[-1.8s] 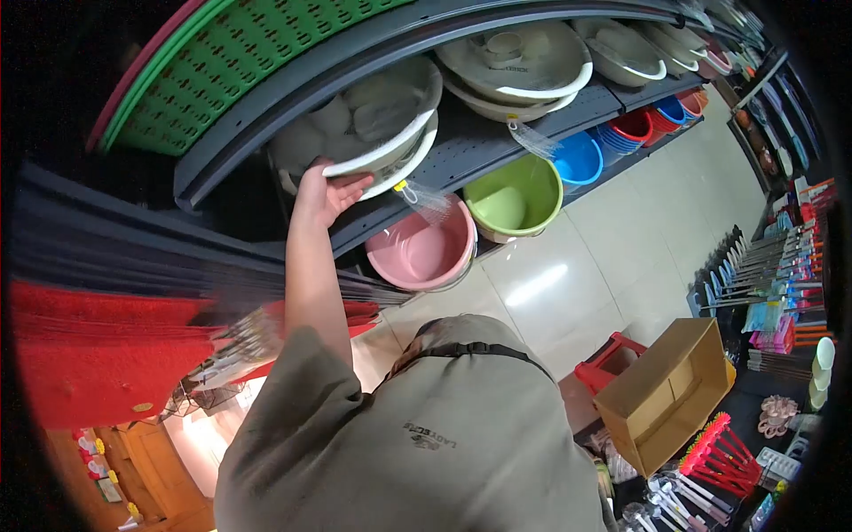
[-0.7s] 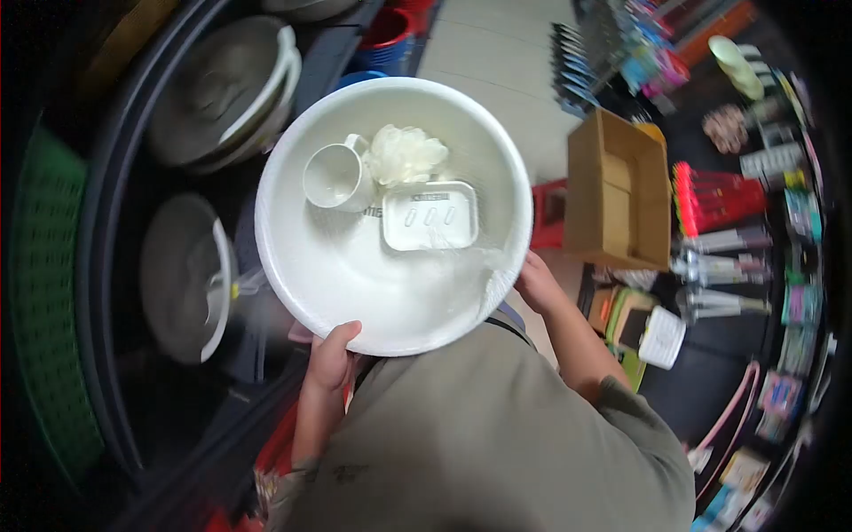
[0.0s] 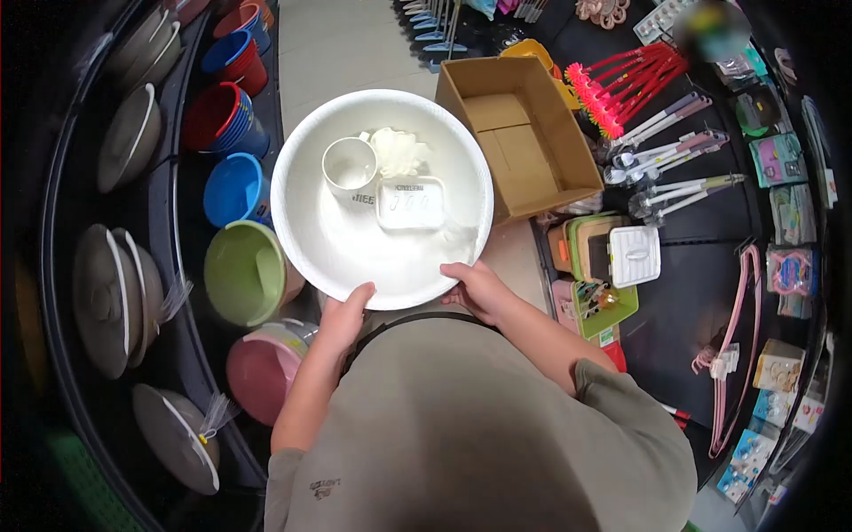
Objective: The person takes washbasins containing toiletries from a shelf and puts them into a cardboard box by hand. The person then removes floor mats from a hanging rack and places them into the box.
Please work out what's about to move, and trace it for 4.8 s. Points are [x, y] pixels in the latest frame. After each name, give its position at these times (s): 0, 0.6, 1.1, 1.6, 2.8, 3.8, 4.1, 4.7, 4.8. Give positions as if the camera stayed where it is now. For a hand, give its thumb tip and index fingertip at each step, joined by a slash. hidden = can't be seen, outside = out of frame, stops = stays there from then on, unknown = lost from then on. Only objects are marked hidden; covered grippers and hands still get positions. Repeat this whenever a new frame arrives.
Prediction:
white washbasin with toiletries: [382, 199] [505, 106] [515, 115] [499, 114] [506, 121] stops
left hand: [367, 285]/[363, 264] [426, 182]/[398, 185] [385, 379]/[370, 380] [402, 380]/[388, 388] [403, 373]/[400, 379] [249, 449]/[250, 441] [210, 471]/[216, 446] [206, 461]/[206, 446] [211, 461]/[209, 447]
right hand: [443, 265]/[433, 258] [530, 150]/[523, 152] [523, 142]/[520, 146] [505, 136]/[502, 140] [506, 153]/[502, 160] [414, 230]/[415, 232] [407, 261]/[408, 263] [396, 278]/[399, 278] [389, 278]/[393, 276]

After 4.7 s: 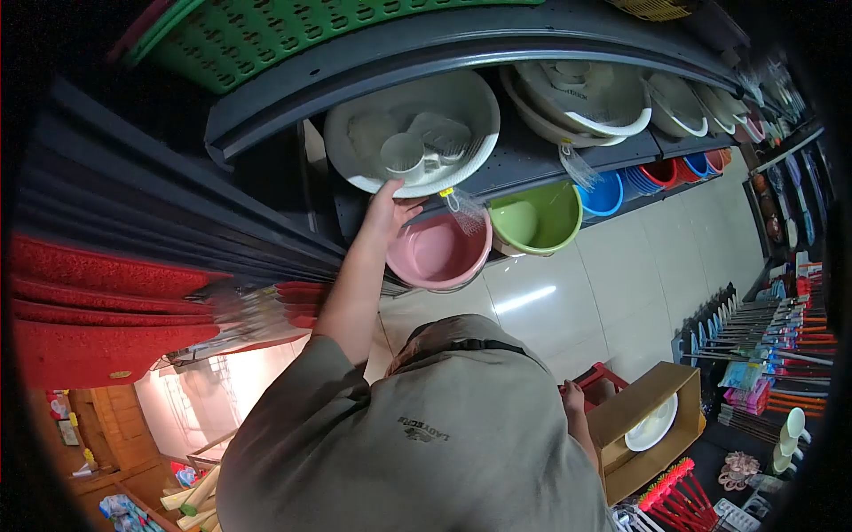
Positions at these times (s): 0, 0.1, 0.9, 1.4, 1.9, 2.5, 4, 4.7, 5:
white washbasin with toiletries and yellow tag: [413, 130] [413, 133] [532, 214] [573, 251] [624, 298] [689, 405] [661, 423] stops
left hand: [399, 179]/[411, 178] [398, 185]/[408, 181] [470, 272]/[472, 247] [508, 288]/[510, 265] [574, 317]/[572, 298] [664, 372]/[654, 358] [490, 395]/[481, 386] [493, 384]/[485, 375] [491, 371]/[485, 363]
right hand: [569, 380]/[565, 379] [568, 374]/[565, 373] [600, 313]/[592, 308] [605, 322]/[589, 312] [629, 369]/[623, 353] [666, 445]/[664, 433] [652, 433]/[644, 428] [641, 436]/[629, 434] [643, 438]/[638, 430]

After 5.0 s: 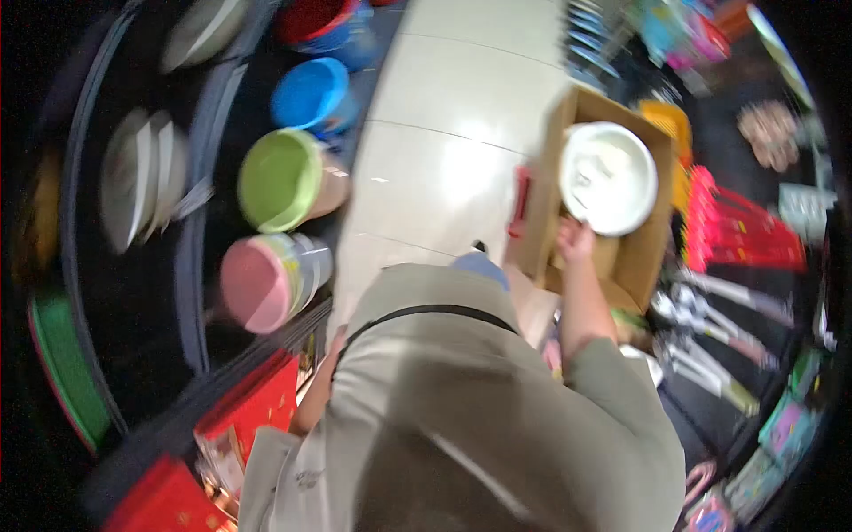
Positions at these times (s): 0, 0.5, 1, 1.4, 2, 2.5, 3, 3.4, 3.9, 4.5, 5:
white washbasin with toiletries: [129, 180] [129, 180] [129, 180] [129, 180] [121, 190] [125, 228] [252, 223] [394, 182] [580, 161] [633, 170] [623, 164]
left hand: [351, 329]/[348, 324] [299, 323]/[299, 318] [177, 313]/[180, 300] [116, 245]/[138, 230] [126, 233]/[136, 225] [135, 292]/[143, 277] [234, 301]/[241, 276] [354, 258]/[356, 240] [481, 221]/[454, 200] [362, 302]/[350, 295] [364, 325]/[354, 320]
right hand: [585, 218]/[568, 217] [470, 197]/[467, 206] [386, 263]/[392, 260] [417, 283]/[420, 281] [409, 288]/[412, 287] [395, 270]/[398, 266] [357, 262]/[361, 234] [451, 250]/[438, 249] [578, 232]/[569, 221] [610, 204]/[601, 202] [602, 193]/[589, 195]

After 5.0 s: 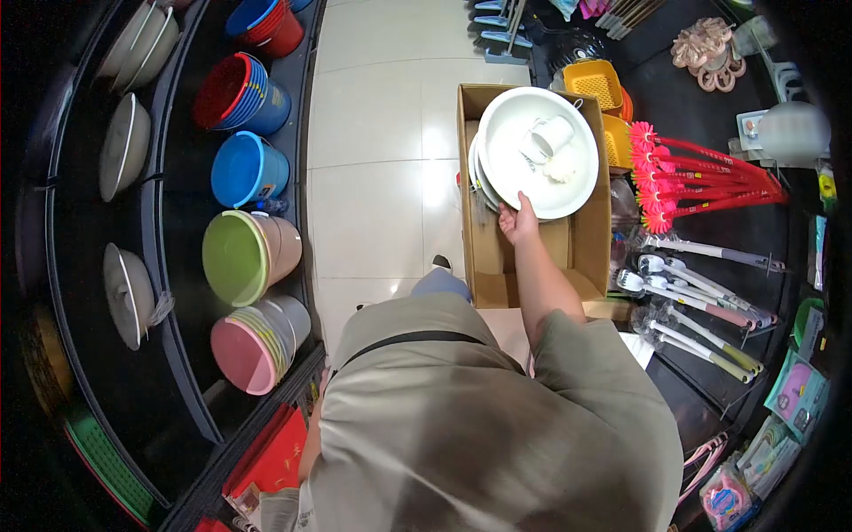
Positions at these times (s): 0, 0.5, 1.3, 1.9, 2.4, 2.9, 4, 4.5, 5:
white washbasin with toiletries: [538, 153] [542, 169] [542, 176] stops
white washbasin with toiletries: [128, 295] [128, 295] [128, 295] [128, 295] [128, 295] [125, 299] [235, 312] [367, 304] [541, 329]
left hand: [332, 376]/[324, 373] [332, 374]/[326, 370] [326, 355]/[320, 348] [177, 334]/[186, 324] [131, 339]/[145, 325] [139, 335]/[143, 323] [225, 362]/[235, 341] [310, 350]/[332, 332] [357, 316]/[391, 307]
right hand: [521, 192]/[510, 197] [529, 209]/[510, 214] [514, 232]/[497, 236] [442, 234]/[439, 244] [379, 295]/[382, 302] [366, 302]/[373, 305] [260, 346]/[265, 299] [418, 391]/[411, 386] [580, 363]/[607, 336]

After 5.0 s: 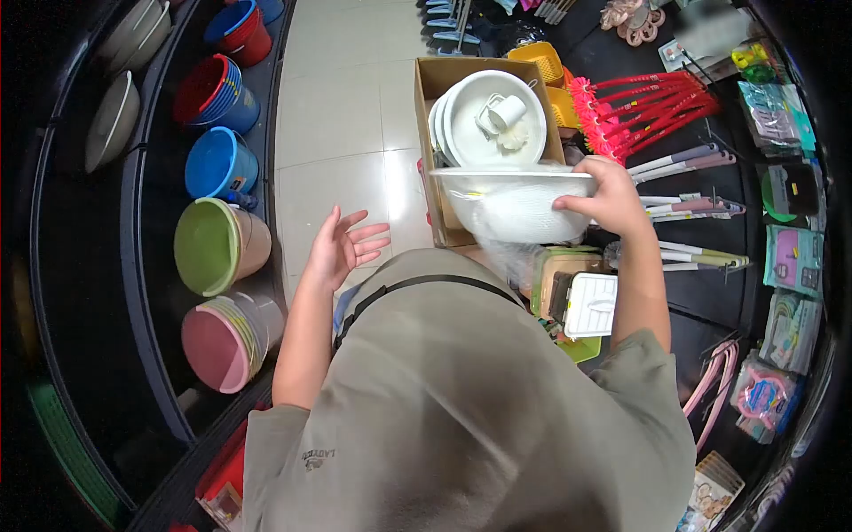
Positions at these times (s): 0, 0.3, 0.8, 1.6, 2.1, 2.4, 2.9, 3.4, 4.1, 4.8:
white washbasin with toiletries: [514, 199] [521, 202] [506, 199] [495, 207] stops
left hand: [334, 206]/[366, 214] [307, 255]/[327, 260] [327, 328]/[331, 335] [344, 334]/[336, 341] [351, 335]/[342, 340] [346, 343]/[340, 345] [361, 397]/[370, 397] [313, 448]/[313, 449] outside outside
right hand: [559, 206]/[576, 179] [551, 194]/[558, 173] [520, 187]/[525, 172] [504, 211]/[513, 199] [483, 216]/[483, 201] [446, 241]/[444, 232] [407, 265]/[402, 263] [401, 338]/[401, 330] [406, 366]/[407, 357] [395, 384]/[397, 375]

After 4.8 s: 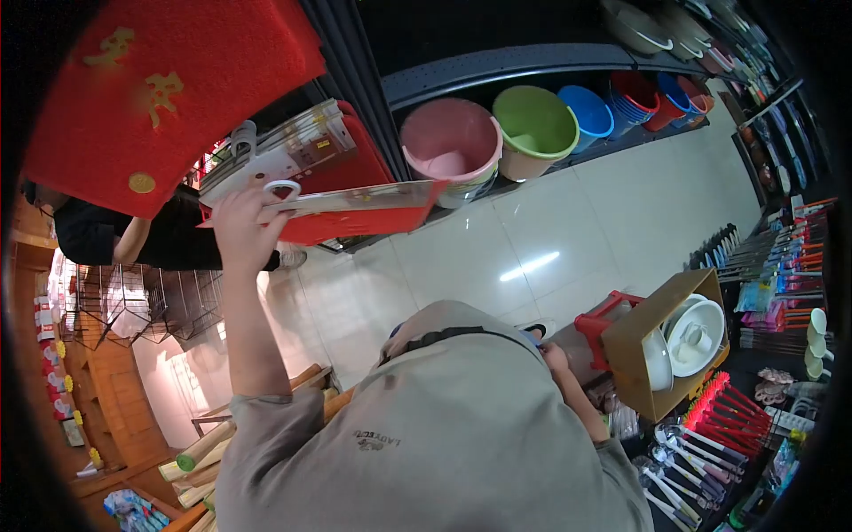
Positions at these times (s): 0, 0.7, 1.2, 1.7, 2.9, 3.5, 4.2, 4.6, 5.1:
red floor mat with gold characters: [339, 210] [494, 255] [530, 232] [536, 276] [533, 197] [560, 277] [757, 280] [742, 342] [678, 347]
left hand: [285, 213]/[273, 201] [463, 237]/[456, 225] [437, 196]/[395, 155] [549, 216]/[566, 122] [567, 174]/[566, 161] [552, 209]/[554, 203] [775, 266]/[777, 240] [753, 333]/[761, 302] [668, 345]/[677, 325]
right hand: [537, 349]/[539, 348] [583, 292]/[601, 275] [592, 302]/[599, 293] [595, 309]/[606, 306] [619, 269]/[597, 258] [656, 311]/[656, 306] [791, 346]/[792, 340] [750, 405]/[751, 403] [680, 407]/[679, 408]

